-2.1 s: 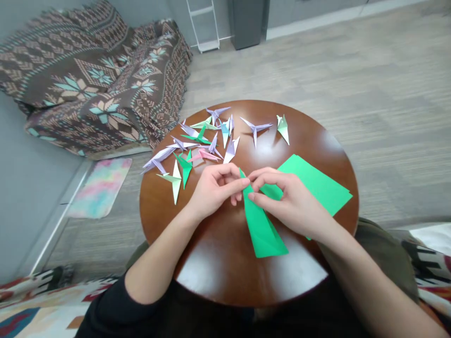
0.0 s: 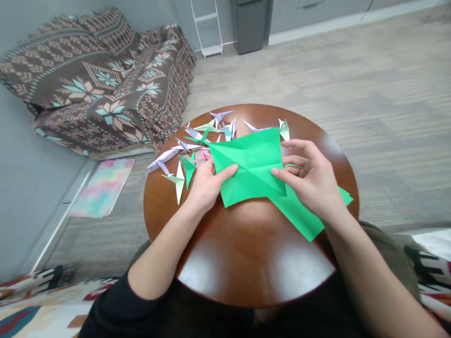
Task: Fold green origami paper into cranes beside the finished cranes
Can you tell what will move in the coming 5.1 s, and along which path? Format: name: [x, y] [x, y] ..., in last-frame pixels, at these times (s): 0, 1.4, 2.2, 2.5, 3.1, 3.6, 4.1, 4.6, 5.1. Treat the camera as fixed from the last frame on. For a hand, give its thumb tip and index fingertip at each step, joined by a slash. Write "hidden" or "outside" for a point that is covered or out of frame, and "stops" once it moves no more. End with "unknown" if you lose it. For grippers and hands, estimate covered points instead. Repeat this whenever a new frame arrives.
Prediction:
creased green origami paper: [251, 167] [244, 166] [245, 168] [247, 174] [241, 174] [242, 175] [241, 175] [263, 197] [236, 216]
left hand: [242, 166]/[237, 158] [241, 168]/[231, 150] [248, 191]/[253, 162] [246, 175]/[246, 174] [242, 163]/[238, 170] [241, 163]/[237, 171] [241, 165]/[230, 172] [257, 193]/[260, 170] [254, 228]/[253, 224]
right hand: [269, 171]/[279, 148] [276, 163]/[273, 173] [274, 170]/[270, 163] [262, 188]/[258, 172] [261, 182]/[268, 186] [263, 181]/[267, 179] [265, 176]/[281, 183] [278, 182]/[277, 176] [247, 207]/[246, 203]

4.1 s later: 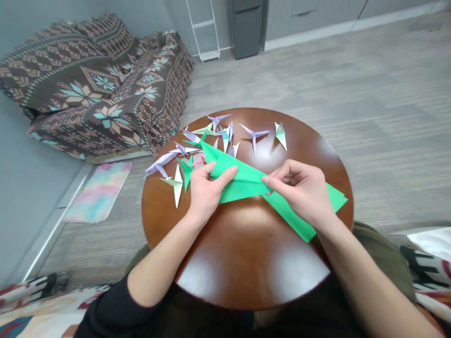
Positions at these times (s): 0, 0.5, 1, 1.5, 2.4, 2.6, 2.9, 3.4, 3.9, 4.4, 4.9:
creased green origami paper: [238, 178] [260, 199] [233, 218] [227, 239] [219, 243] [215, 245] [218, 247] [216, 248] [216, 246] [225, 240] [224, 242]
left hand: [238, 168]/[227, 176] [254, 196]/[256, 173] [251, 231]/[250, 226] [243, 230]/[237, 236] [241, 231]/[227, 238] [239, 230]/[221, 235] [239, 232]/[224, 237] [237, 240]/[227, 243] [237, 238]/[220, 240] [239, 226]/[231, 235] [239, 229]/[228, 240]
right hand: [261, 179]/[277, 186] [274, 184]/[273, 179] [244, 210]/[243, 206] [247, 182]/[251, 182] [237, 202]/[246, 209] [232, 220]/[238, 217] [235, 216]/[240, 216] [236, 211]/[245, 218] [232, 225]/[236, 223] [230, 218]/[238, 222] [233, 214]/[245, 224]

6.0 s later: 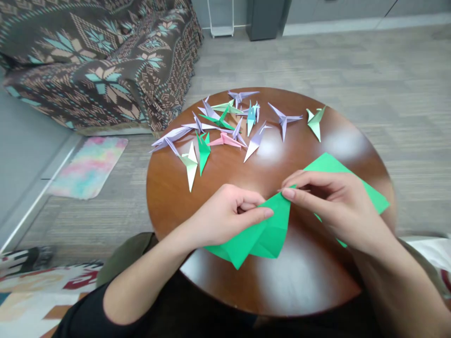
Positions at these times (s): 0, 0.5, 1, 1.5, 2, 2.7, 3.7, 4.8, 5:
creased green origami paper: [256, 232] [257, 231] [257, 230] [258, 233] [265, 229] [267, 231] [267, 226] [268, 230] [281, 246]
left hand: [280, 218]/[261, 229] [277, 218]/[256, 228] [277, 215]/[258, 229] [278, 222]/[264, 228] [280, 221]/[263, 229] [282, 223]/[267, 231] [278, 215]/[264, 228] [280, 221]/[265, 229] [295, 241]/[266, 244]
right hand: [279, 197]/[284, 200] [281, 188]/[286, 197] [297, 174]/[292, 187] [279, 196]/[286, 194] [275, 203]/[276, 206] [276, 201]/[285, 211] [276, 197]/[282, 209] [276, 199]/[283, 209] [271, 201]/[285, 215]

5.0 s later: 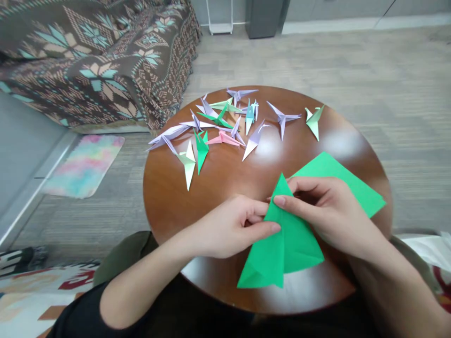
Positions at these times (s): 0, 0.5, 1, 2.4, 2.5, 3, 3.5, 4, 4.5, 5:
creased green origami paper: [279, 244] [282, 254] [288, 261] [279, 247] [279, 247] [282, 248] [286, 251] [284, 251] [283, 255] [288, 250]
left hand: [292, 240]/[264, 243] [287, 206]/[270, 202] [265, 178]/[249, 190] [278, 196]/[258, 196] [282, 205]/[263, 204] [281, 212]/[265, 210] [281, 211]/[265, 211] [279, 205]/[263, 207] [287, 208]/[264, 210] [283, 198]/[263, 203]
right hand: [269, 200]/[283, 214] [261, 210]/[280, 222] [261, 219]/[282, 228] [262, 224]/[266, 229] [263, 224]/[260, 226] [265, 224]/[267, 226] [265, 212]/[279, 222] [269, 213]/[293, 222] [267, 212]/[272, 219] [276, 214]/[280, 220]

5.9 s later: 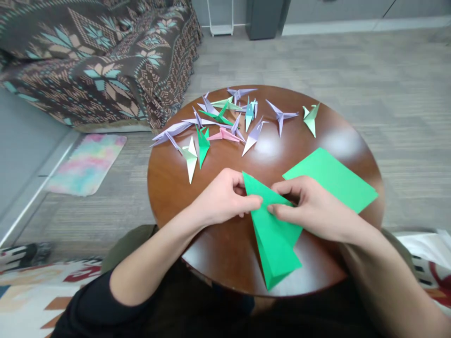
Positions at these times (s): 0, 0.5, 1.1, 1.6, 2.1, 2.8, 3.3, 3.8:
creased green origami paper: [273, 231] [284, 238] [267, 236] [269, 186] [253, 189] [271, 184] [278, 199] [275, 209]
left hand: [263, 207]/[259, 207] [240, 196]/[241, 194] [275, 213]/[260, 217] [251, 156]/[248, 175] [246, 161]/[264, 161] [260, 190]/[249, 170] [263, 197]/[249, 185] [266, 193]/[250, 190]
right hand: [272, 213]/[273, 219] [273, 216]/[286, 222] [271, 214]/[273, 223] [282, 183]/[286, 185] [265, 203]/[250, 199] [282, 190]/[287, 192] [284, 193]/[293, 202] [271, 201]/[280, 207]

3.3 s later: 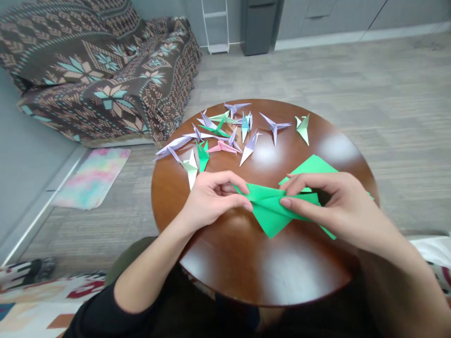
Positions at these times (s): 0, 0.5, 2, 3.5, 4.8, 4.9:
creased green origami paper: [273, 207] [271, 217] [276, 213] [261, 215] stops
left hand: [258, 206]/[246, 194] [262, 202]/[248, 199] [253, 196]/[242, 188] [261, 206]/[259, 192] [254, 193]/[249, 190] [252, 190]/[247, 185]
right hand: [278, 202]/[287, 210] [267, 209]/[276, 215] [283, 204]/[292, 217] [256, 209]/[270, 223] [260, 207]/[270, 224] [261, 207]/[270, 223]

